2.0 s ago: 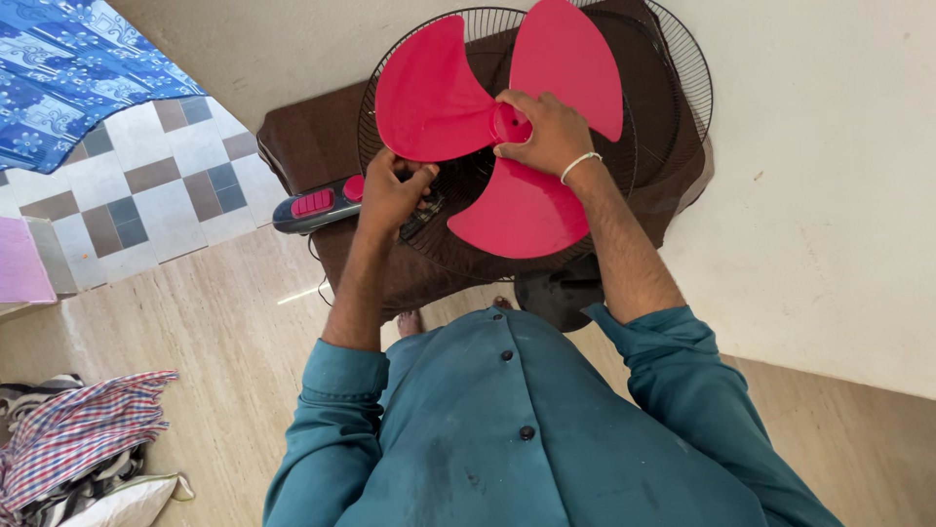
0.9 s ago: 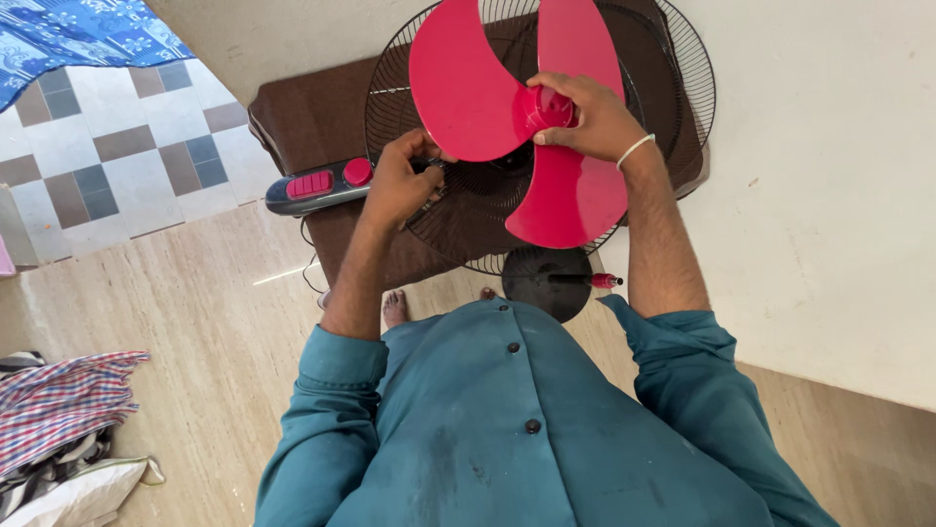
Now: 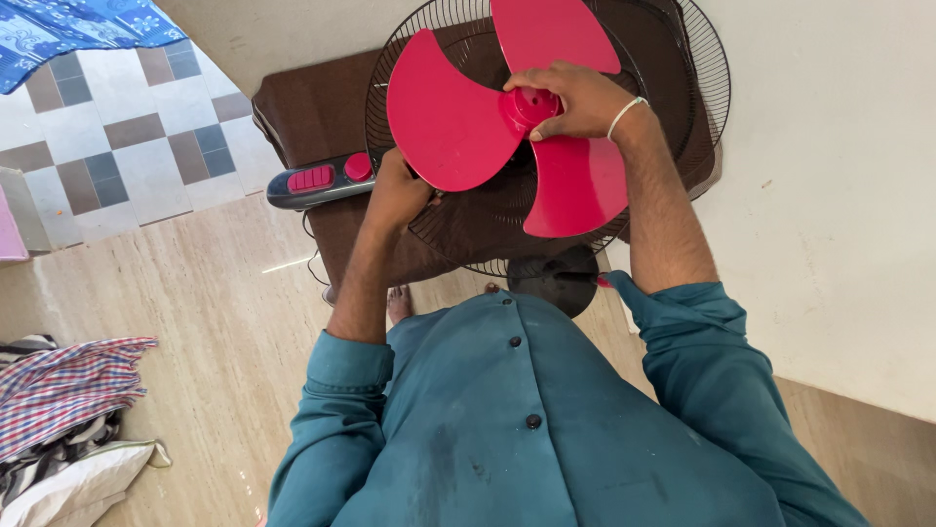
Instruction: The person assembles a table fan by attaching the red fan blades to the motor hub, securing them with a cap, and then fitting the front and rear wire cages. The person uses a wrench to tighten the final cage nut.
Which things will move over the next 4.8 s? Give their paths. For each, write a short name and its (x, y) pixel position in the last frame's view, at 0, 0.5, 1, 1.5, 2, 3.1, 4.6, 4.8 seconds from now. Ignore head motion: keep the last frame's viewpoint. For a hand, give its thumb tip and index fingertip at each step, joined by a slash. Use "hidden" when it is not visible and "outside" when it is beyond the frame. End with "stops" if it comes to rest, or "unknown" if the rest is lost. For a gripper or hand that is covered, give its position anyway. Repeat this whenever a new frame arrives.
red three-blade fan propeller: (529, 105) (524, 103) (520, 112) (514, 117) (514, 124) (522, 112) (521, 117) (519, 121)
left hand: (444, 163)/(448, 161) (438, 167)/(438, 153) (395, 172)/(387, 136) (384, 167)/(386, 143) (407, 155)/(405, 138) (412, 147)/(406, 130) stops
right hand: (531, 145)/(507, 84) (533, 137)/(502, 84) (532, 148)/(496, 97) (528, 151)/(491, 106) (526, 157)/(489, 110) (531, 150)/(497, 95) (529, 154)/(494, 101) (529, 155)/(495, 103)

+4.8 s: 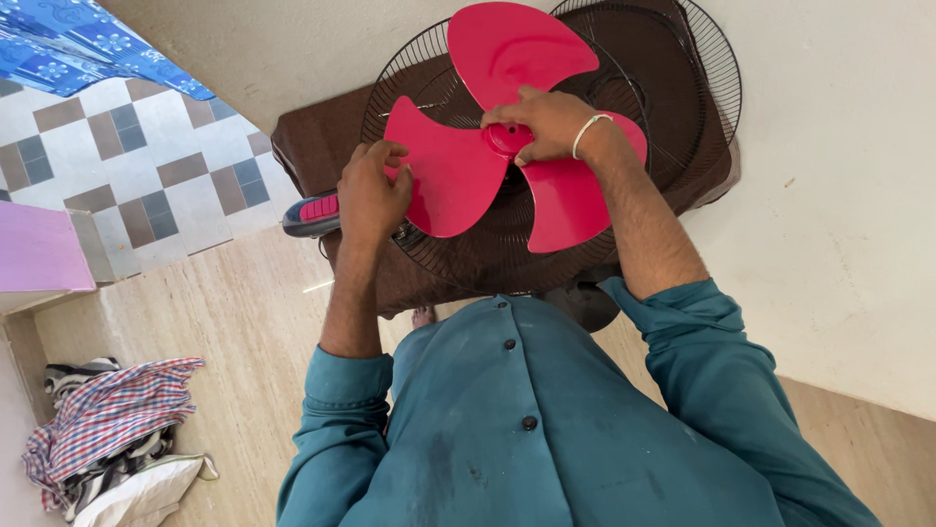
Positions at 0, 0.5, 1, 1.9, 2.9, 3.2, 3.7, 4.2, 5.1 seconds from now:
left hand: (407, 168)/(401, 152) (407, 169)/(402, 152) (408, 169)/(404, 152) (404, 168)/(399, 153) (405, 173)/(401, 157) (407, 175)/(402, 160) (408, 177)/(404, 162) (410, 181)/(406, 165) (475, 204)/(468, 178)

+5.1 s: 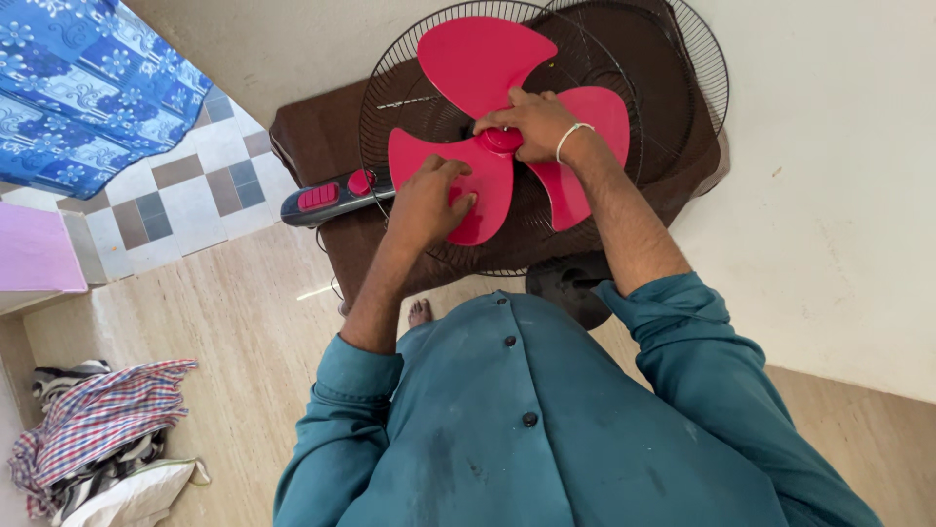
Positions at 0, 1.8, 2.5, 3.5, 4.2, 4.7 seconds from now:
red three-blade fan propeller: (500, 138) (525, 150) stops
black blade cap: hidden (387, 229) (361, 185) (531, 227) (543, 201) (535, 140)
left hand: (471, 198)/(464, 171) (372, 180)/(403, 190) (380, 159)/(373, 162) (515, 215)/(529, 207) (523, 211)/(525, 180) (409, 194)/(396, 171)
right hand: (521, 158)/(476, 129) (489, 315)/(479, 321) (571, 207)/(575, 200) (525, 241)/(537, 211) (541, 214)/(548, 181) (545, 152)/(530, 129)

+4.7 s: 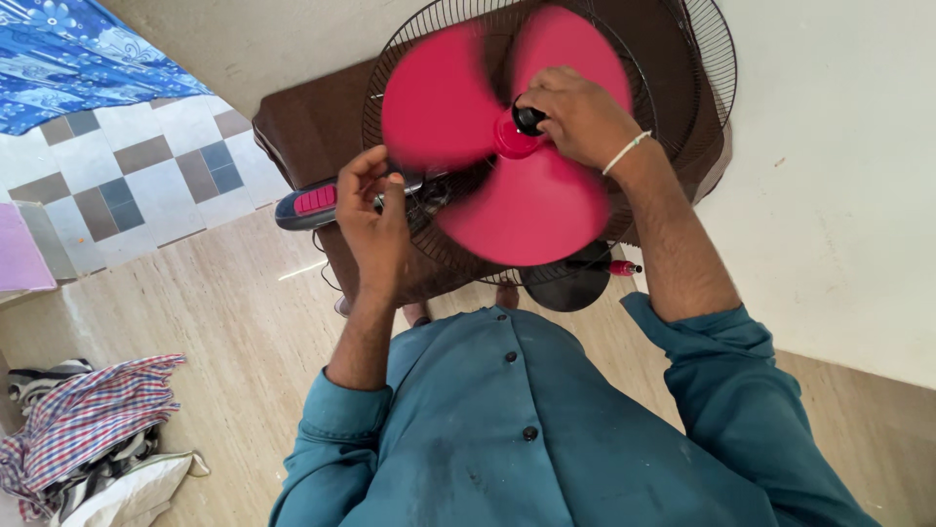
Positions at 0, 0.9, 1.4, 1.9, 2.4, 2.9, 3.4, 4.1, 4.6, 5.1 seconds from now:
black blade cap: (528, 119) (512, 127) (511, 128) (511, 127) (511, 125) (510, 125) (512, 126) (512, 121) (514, 118) (509, 124)
left hand: (398, 176)/(383, 152) (382, 187)/(356, 163) (380, 187)/(356, 164) (382, 187)/(360, 166) (382, 187)/(361, 166) (382, 187)/(361, 167) (382, 187)/(362, 167) (379, 188)/(358, 170) (379, 188)/(358, 170) (392, 198)/(367, 171)
right hand: (539, 131)/(524, 107) (525, 133)/(511, 121) (524, 139)/(508, 117) (521, 141)/(511, 117) (522, 141)/(512, 113) (520, 139)/(511, 113) (517, 141)/(512, 111) (518, 136)/(517, 108) (523, 126)/(524, 99) (575, 120)/(585, 121)

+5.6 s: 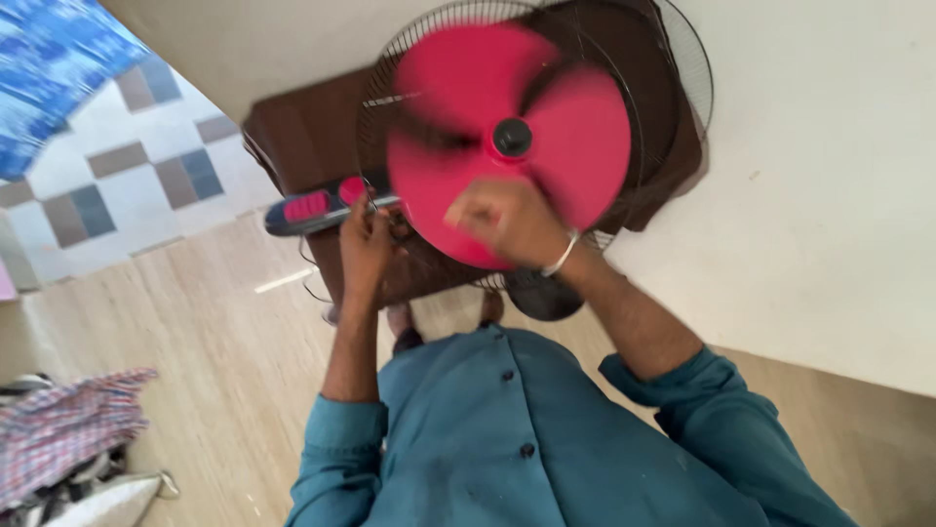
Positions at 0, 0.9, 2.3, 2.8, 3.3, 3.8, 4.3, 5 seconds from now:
left hand: (388, 205)/(378, 183) (391, 203)/(382, 179) (496, 245)/(482, 200) (480, 251)/(483, 223) (431, 229)/(433, 202) (401, 196)/(359, 149) (391, 220)/(413, 199) (361, 203)/(407, 196)
right hand: (463, 218)/(464, 215) (509, 133)/(516, 120) (507, 147)/(505, 122) (504, 150)/(501, 123) (504, 155)/(497, 129) (519, 157)/(521, 115) (444, 280)/(431, 265) (558, 212)/(564, 200)

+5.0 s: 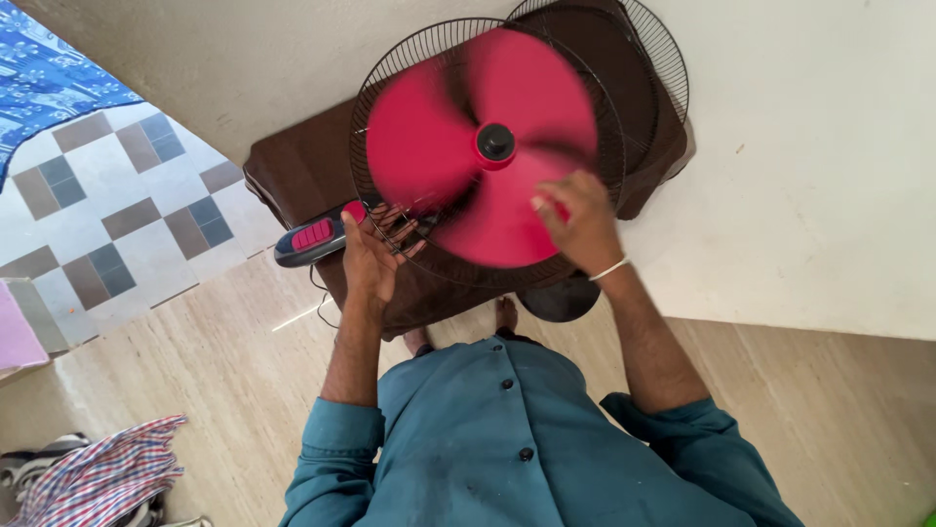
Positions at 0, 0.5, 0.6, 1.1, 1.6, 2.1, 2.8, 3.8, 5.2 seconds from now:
black wire front cage: (582, 92) (582, 92) (582, 92) (584, 95) (583, 96) (581, 84) (581, 84) (581, 84) outside
left hand: (344, 213)/(389, 202) (343, 209)/(327, 191) (335, 210)/(322, 192) (333, 206)/(330, 194) (319, 232)/(317, 219) (357, 231)/(345, 213) (363, 222)/(356, 201) (327, 207)/(387, 203) (307, 173)/(287, 153)
right hand: (533, 202)/(538, 190) (636, 168)/(643, 151) (666, 168)/(671, 154) (650, 177)/(657, 191) (653, 161)/(670, 163) (518, 220)/(530, 151) (494, 218)/(515, 180) (567, 253)/(545, 249) outside

